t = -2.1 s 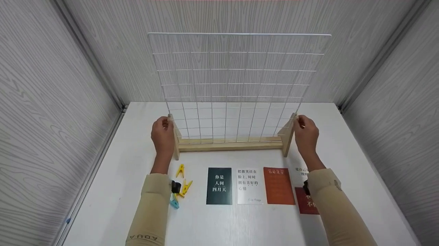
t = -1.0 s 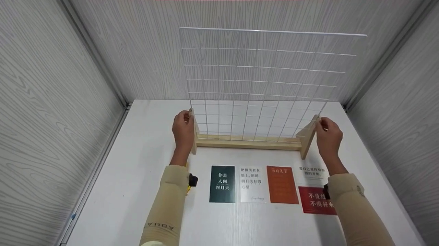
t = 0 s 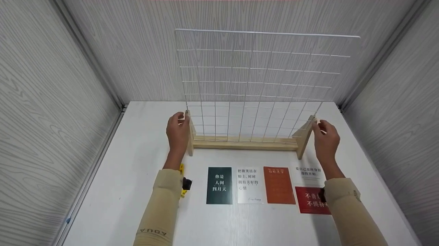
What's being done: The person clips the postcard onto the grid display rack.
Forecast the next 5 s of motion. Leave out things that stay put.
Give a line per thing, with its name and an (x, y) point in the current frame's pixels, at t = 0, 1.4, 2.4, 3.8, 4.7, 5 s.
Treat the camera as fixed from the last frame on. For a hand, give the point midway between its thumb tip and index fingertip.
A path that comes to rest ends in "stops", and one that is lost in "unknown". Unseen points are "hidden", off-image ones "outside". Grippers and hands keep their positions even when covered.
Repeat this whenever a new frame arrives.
left hand: (183, 112) (174, 156) (178, 167) (178, 169) (176, 165) (176, 164)
right hand: (313, 118) (236, 159) (224, 165) (225, 168) (226, 164) (225, 164)

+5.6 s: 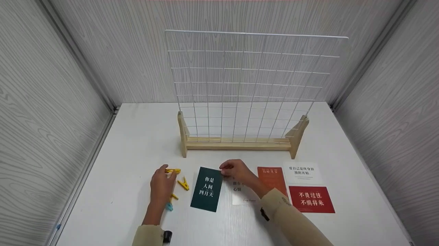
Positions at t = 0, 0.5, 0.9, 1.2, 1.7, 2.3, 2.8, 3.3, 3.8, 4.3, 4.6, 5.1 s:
dark green postcard: (207, 189) (209, 185) (208, 183) (207, 185) (210, 186) (210, 181) (209, 166) (207, 156) (207, 146) (208, 141) (206, 137) (206, 125)
yellow clothespin: (174, 171) (174, 171) (173, 169) (174, 169) (176, 167) (178, 163) (176, 151) (177, 137) (179, 126) (180, 117) (181, 112) (181, 102)
left hand: (169, 165) (171, 162) (171, 161) (172, 162) (175, 161) (177, 157) (174, 145) (175, 131) (176, 120) (177, 110) (177, 105) (176, 95)
right hand: (218, 166) (220, 165) (219, 163) (218, 165) (219, 162) (219, 158) (218, 146) (216, 135) (217, 125) (217, 118) (216, 115) (217, 104)

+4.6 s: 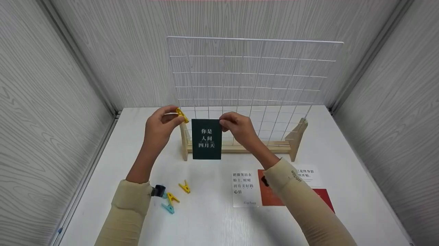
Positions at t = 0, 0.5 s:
dark green postcard: (207, 139) (207, 128)
yellow clothespin: (182, 115) (182, 105)
left hand: (178, 109) (178, 99)
right hand: (217, 118) (217, 107)

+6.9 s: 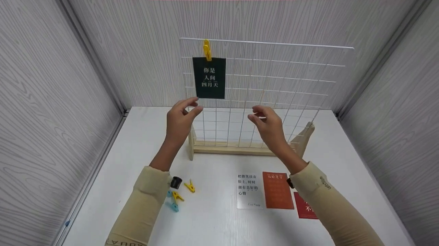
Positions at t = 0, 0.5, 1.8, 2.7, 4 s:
left hand: (198, 99) (188, 135) (186, 172) (190, 180) (194, 172)
right hand: (247, 110) (252, 139) (249, 170) stops

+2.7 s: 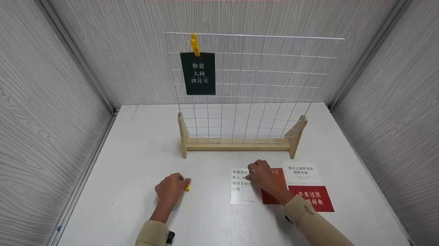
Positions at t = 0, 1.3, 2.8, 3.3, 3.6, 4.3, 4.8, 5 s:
white postcard with four lines of black text: (243, 186) (240, 187) (238, 182) (238, 180) (239, 176) (243, 167) (246, 161) (246, 157)
yellow clothespin: (187, 187) (188, 180) (196, 175) (199, 175) (202, 169) (212, 153) (219, 144) (220, 140)
left hand: (184, 178) (188, 170) (194, 168) (196, 167) (199, 163) (209, 147) (216, 139) (218, 135)
right hand: (243, 168) (245, 168) (248, 160) (247, 158) (249, 156) (253, 147) (256, 142) (257, 138)

